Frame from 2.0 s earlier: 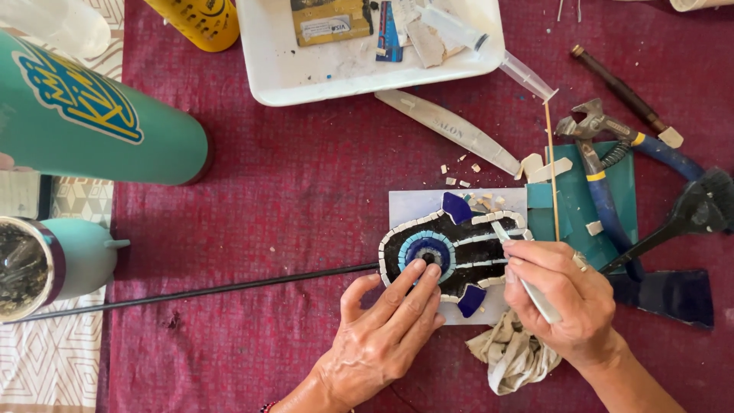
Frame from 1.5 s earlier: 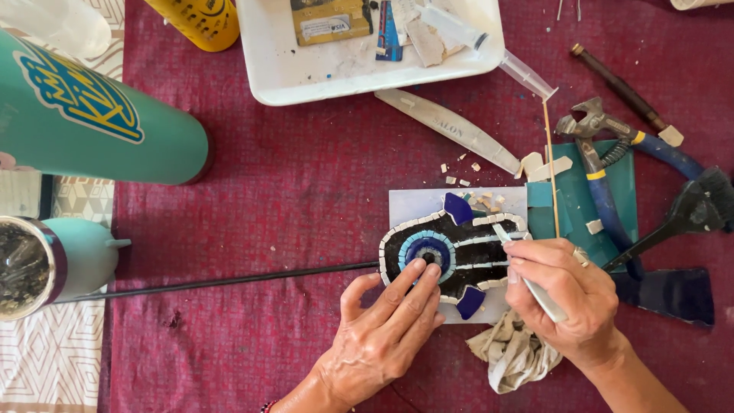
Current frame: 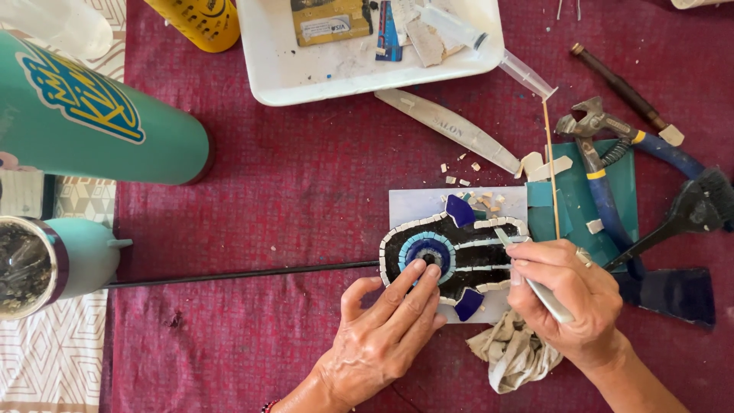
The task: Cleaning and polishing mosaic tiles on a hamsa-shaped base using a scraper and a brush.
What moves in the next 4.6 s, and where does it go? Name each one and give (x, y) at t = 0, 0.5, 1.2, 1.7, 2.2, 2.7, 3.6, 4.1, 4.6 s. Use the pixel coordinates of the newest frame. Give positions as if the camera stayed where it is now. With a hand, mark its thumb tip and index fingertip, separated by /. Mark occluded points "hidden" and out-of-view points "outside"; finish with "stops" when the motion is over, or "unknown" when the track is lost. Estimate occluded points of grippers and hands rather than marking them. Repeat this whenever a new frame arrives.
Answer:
white-handled metal scraper: (532, 279) (531, 279) (534, 282) (536, 281) (544, 284) (576, 260) (581, 232) (596, 230) (535, 180)
right hand: (512, 270)/(521, 269) (511, 268)/(518, 268) (515, 273)/(522, 270) (516, 273)/(525, 270) (519, 274)/(528, 271) (554, 250)/(567, 245) (557, 227)/(610, 225) (577, 224)/(636, 211) (526, 205)/(526, 175)

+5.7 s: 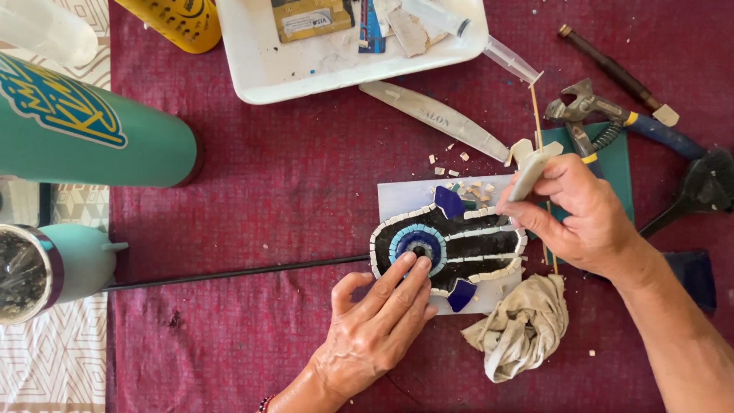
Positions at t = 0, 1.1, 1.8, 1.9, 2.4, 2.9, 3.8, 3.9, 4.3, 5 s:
white-handled metal scraper: (529, 178) (535, 194) (529, 191) (529, 194) (530, 200) (534, 193) (534, 192) (533, 194) (529, 195) (520, 228)
left hand: (433, 301)/(431, 289) (433, 301)/(431, 289) (434, 300)/(430, 289) (432, 300)/(430, 290) (432, 300)/(430, 288) (431, 301)/(429, 291) (431, 303)/(429, 289) (431, 302)/(429, 290) (431, 301)/(429, 289) (435, 327)/(439, 302)
right hand: (508, 207)/(521, 189) (509, 213)/(525, 191) (507, 212)/(522, 192) (508, 212)/(521, 192) (503, 214)/(503, 204) (502, 209)/(507, 196) (504, 213)/(534, 179) (502, 212)/(530, 181) (499, 214)/(530, 180) (493, 248)/(502, 226)

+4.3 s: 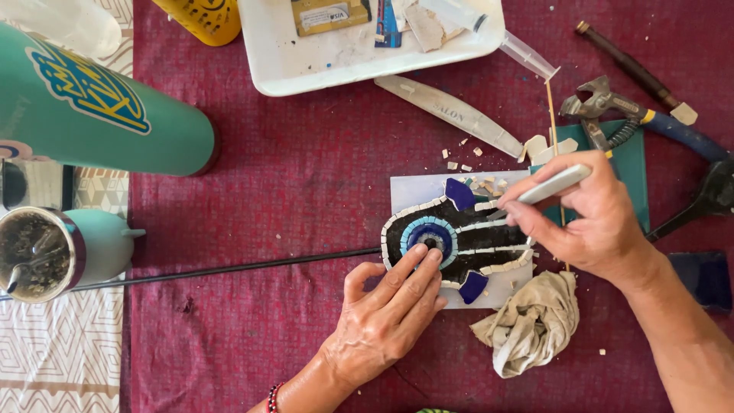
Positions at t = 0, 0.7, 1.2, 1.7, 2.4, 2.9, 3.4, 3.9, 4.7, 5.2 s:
hamsa mosaic on a black rod: (456, 241) (453, 242) (452, 245) (454, 245) (455, 245) (457, 245) (458, 244) (459, 243) (459, 243) (469, 253)
white-handled metal scraper: (544, 190) (536, 222) (526, 235) (528, 233) (524, 235) (568, 215) (552, 329) (544, 307) (546, 318) (558, 270)
left hand: (443, 293)/(441, 282) (447, 319)/(452, 294) (441, 301)/(434, 283) (441, 298)/(432, 278) (439, 296)/(432, 279) (439, 296)/(433, 279) (436, 293)/(434, 279) (437, 292)/(435, 278) (437, 293)/(434, 278) (407, 281)/(425, 269)
right hand: (513, 210)/(545, 176) (506, 242)/(517, 220) (505, 248)/(506, 246) (511, 246)/(507, 245) (503, 248)/(501, 250) (545, 230)/(541, 228) (523, 312)/(538, 314) (516, 294)/(529, 289) (514, 309)/(525, 300) (544, 261)/(543, 250)

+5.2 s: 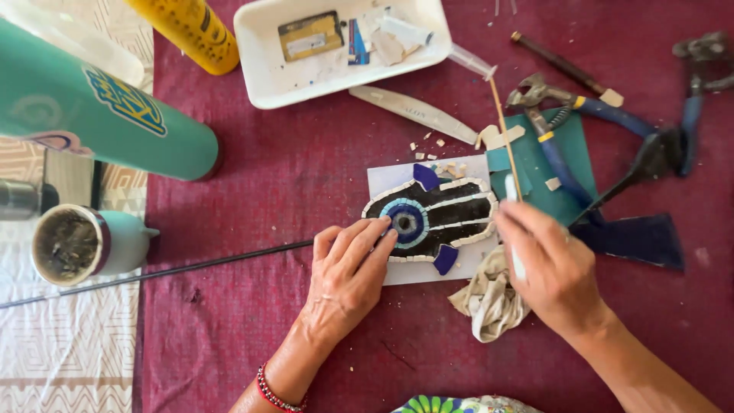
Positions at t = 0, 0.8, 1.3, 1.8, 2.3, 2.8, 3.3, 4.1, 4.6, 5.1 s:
hamsa mosaic on a black rod: (431, 218) (425, 215) (426, 216) (426, 217) (420, 214) (422, 213) (425, 212) (441, 189) (444, 196) (444, 195)
white-handled metal scraper: (514, 229) (501, 207) stops
black long-handled brush: (634, 174) (629, 183) (505, 266) (495, 254) (469, 274) (486, 258) (538, 276) (539, 293) (535, 286) (486, 297)
left hand: (379, 245)/(394, 235) (334, 239)/(347, 212) (337, 239)/(352, 200) (392, 255)/(402, 244) (396, 261)/(401, 241) (350, 241)/(369, 214) (335, 234)/(343, 227) (328, 220)/(350, 207) stops
right hand: (501, 223)/(497, 212) (614, 194)/(594, 174) (481, 272)/(496, 258) (480, 252)/(487, 240) (465, 280)/(470, 264) (481, 256)/(484, 245) (534, 282)/(526, 278) (525, 305)/(538, 291) (519, 285)/(530, 271) (479, 303)/(479, 286)

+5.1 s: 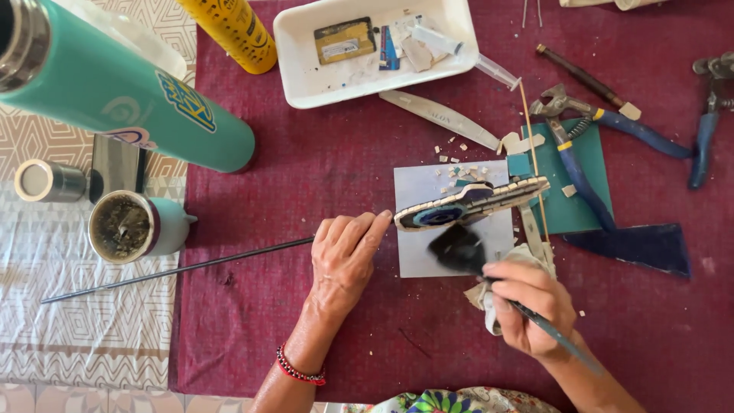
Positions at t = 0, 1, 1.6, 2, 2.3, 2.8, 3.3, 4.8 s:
hamsa mosaic on a black rod: (471, 203) (468, 193) (468, 194) (457, 191) (452, 195) (441, 200) stops
white-handled metal scraper: (532, 235) (532, 235) (532, 235) (532, 235) (532, 235) (532, 235) (514, 202) (476, 179)
black long-handled brush: (509, 296) (535, 280) (567, 297) (535, 269) (545, 262) stops
left hand: (366, 222)/(387, 215) (361, 219)/(386, 207) (361, 219)/(386, 207) (350, 223)/(381, 203) (352, 221)/(379, 205) (348, 226)/(371, 210) (359, 225)/(369, 209) (473, 266)/(467, 247)
right hand: (500, 302)/(501, 287) (528, 284)/(527, 271) (568, 294)/(558, 285) (514, 264)/(511, 259) (566, 262)/(527, 248) (520, 232)/(523, 227) (533, 227)/(526, 210) (477, 216)/(482, 191)

